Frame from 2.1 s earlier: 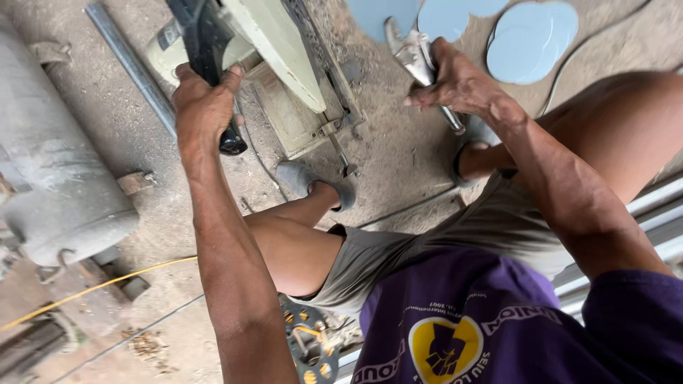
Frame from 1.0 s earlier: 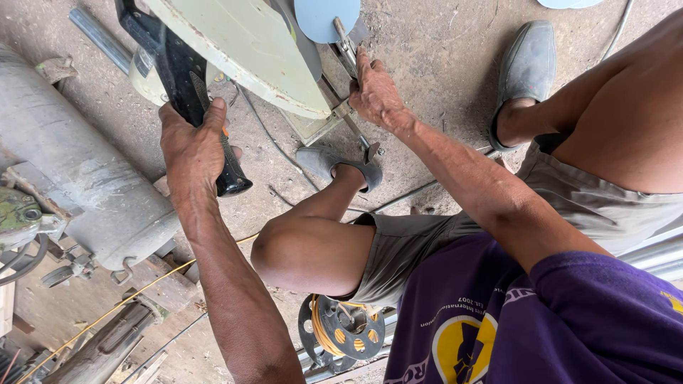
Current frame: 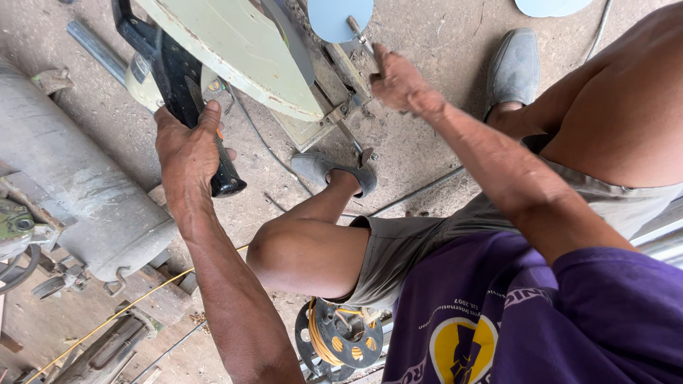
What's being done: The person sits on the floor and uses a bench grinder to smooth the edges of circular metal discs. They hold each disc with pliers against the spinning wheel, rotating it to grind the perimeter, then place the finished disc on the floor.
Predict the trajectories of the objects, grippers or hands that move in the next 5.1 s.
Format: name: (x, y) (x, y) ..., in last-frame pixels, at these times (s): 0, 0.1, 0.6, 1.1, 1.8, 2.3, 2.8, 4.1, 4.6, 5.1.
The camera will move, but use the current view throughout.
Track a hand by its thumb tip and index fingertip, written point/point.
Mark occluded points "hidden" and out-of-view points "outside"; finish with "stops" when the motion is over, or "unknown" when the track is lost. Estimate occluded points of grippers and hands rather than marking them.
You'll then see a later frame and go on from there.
light blue metal disc: (339, 15) (332, 15) (317, 23) (319, 26) (337, 46) (305, 24) (350, 70) (333, 24) (327, 27) (323, 22)
silver locking pliers: (371, 51) (357, 53) (342, 63) (343, 68) (390, 64) (340, 68) (411, 78) (373, 71) (358, 76) (350, 67)
pale green chop saw with black handle: (224, 59) (224, 57) (225, 63) (224, 63) (226, 62) (224, 64) (239, 81) (227, 71) (219, 62) (215, 55)
right hand: (381, 78)/(377, 68) (362, 80)/(361, 71) (344, 92)/(349, 64) (352, 94)/(353, 69) (399, 81)/(398, 73) (352, 95)/(364, 70) (437, 88)/(430, 80) (378, 89)/(383, 77) (364, 96)/(368, 83) (353, 85)/(353, 72)

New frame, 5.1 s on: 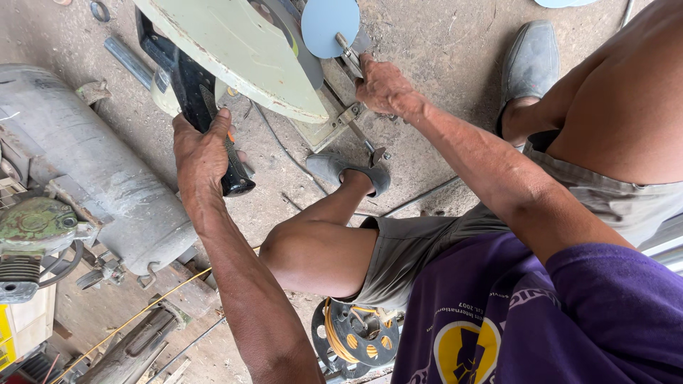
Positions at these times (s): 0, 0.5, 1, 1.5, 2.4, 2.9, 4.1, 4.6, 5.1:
light blue metal disc: (330, 27) (329, 24) (330, 28) (343, 22) (322, 18) (326, 26) (329, 32) (322, 7) (324, 22)
silver locking pliers: (357, 68) (359, 63) (362, 65) (397, 53) (355, 60) (361, 64) (369, 66) (349, 58) (349, 71)
right hand: (361, 86)/(361, 73) (361, 79)/(363, 59) (369, 82)/(369, 68) (396, 74)/(394, 65) (360, 81)/(357, 50) (367, 84)/(364, 53) (376, 83)/(370, 58) (357, 80)/(356, 48) (350, 92)/(356, 62)

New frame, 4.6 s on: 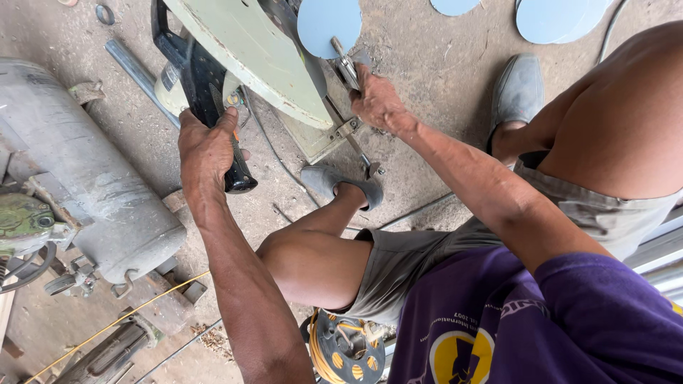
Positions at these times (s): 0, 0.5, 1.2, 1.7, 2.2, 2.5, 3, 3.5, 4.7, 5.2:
light blue metal disc: (329, 26) (330, 40) (347, 71) (336, 70) (357, 81) (378, 42) (329, 57) (336, 74) hidden hidden
silver locking pliers: (351, 75) (351, 87) (402, 86) (374, 104) (413, 119) (419, 88) (366, 109) (376, 114) (405, 102) (445, 103)
pale green chop saw with black handle: (240, 64) (240, 69) (244, 81) (242, 78) (261, 87) (260, 83) (255, 88) (267, 97) hidden hidden
right hand: (358, 96)/(359, 66) (351, 106)/(357, 79) (408, 103)/(400, 90) (373, 119)/(373, 108) (411, 141)/(407, 121) (418, 107)/(424, 80) (357, 112)/(357, 101) (363, 122)/(373, 114) (393, 106)/(391, 85) unknown

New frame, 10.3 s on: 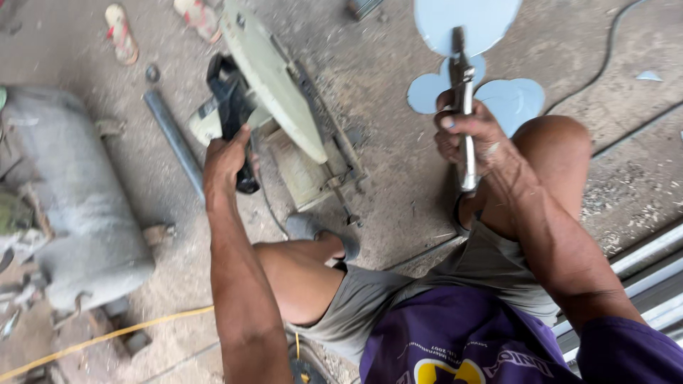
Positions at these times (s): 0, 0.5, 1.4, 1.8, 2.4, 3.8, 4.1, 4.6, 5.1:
light blue metal disc: (465, 17) (458, 16) (360, 125) (356, 142) (372, 99) (407, 164) (409, 170) (413, 194) (413, 197)
silver locking pliers: (463, 101) (447, 109) (408, 156) (407, 160) (412, 151) (409, 212) (412, 211) (412, 226) (415, 228)
pale green chop saw with black handle: (265, 107) (260, 104) (278, 138) stops
left hand: (245, 125)/(251, 146) (238, 113)/(211, 133) (320, 125)/(316, 114) (319, 147)/(314, 132) (421, 221)/(407, 203) (395, 226)/(412, 238) (400, 226)/(417, 236) (405, 233)/(420, 251) (409, 241)/(422, 255)
right hand: (447, 123)/(442, 110) (425, 137)/(417, 117) (406, 171)/(403, 149) (409, 172)/(403, 144) (395, 162)/(406, 157) (399, 231)/(413, 245) (413, 227)/(410, 241) (411, 232)/(408, 252) (417, 236)/(416, 255)

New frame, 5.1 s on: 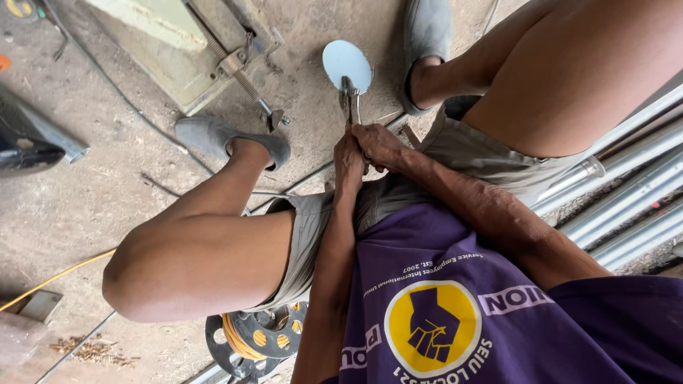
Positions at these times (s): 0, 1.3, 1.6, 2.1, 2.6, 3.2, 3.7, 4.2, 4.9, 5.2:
light blue metal disc: (347, 66) (351, 45) (356, 29) (336, 8) (313, 29) (318, 72) (317, 77) (305, 68) (320, 61) (318, 63)
silver locking pliers: (352, 111) (367, 110) (386, 108) (389, 127) (387, 130) (384, 121) (383, 124) (381, 133) (381, 116) (385, 117)
left hand: (346, 128)/(362, 142) (327, 30)/(316, 40) (335, 11)/outside (333, 50)/(321, 39) (316, 75)/(301, 67) (275, 75)/(264, 52) (270, 66)/(270, 54) (257, 74)/(255, 64) (260, 76)/(259, 54) (281, 78)/(273, 62)
right hand: (357, 124)/(358, 146) (363, 137)/(367, 102) (384, 150)/(387, 95) (390, 168)/(381, 104) (392, 173)/(382, 106) (389, 164)/(379, 102) (389, 168)/(377, 104) (387, 176)/(372, 113) (380, 155)/(378, 102) (381, 149)/(377, 100)

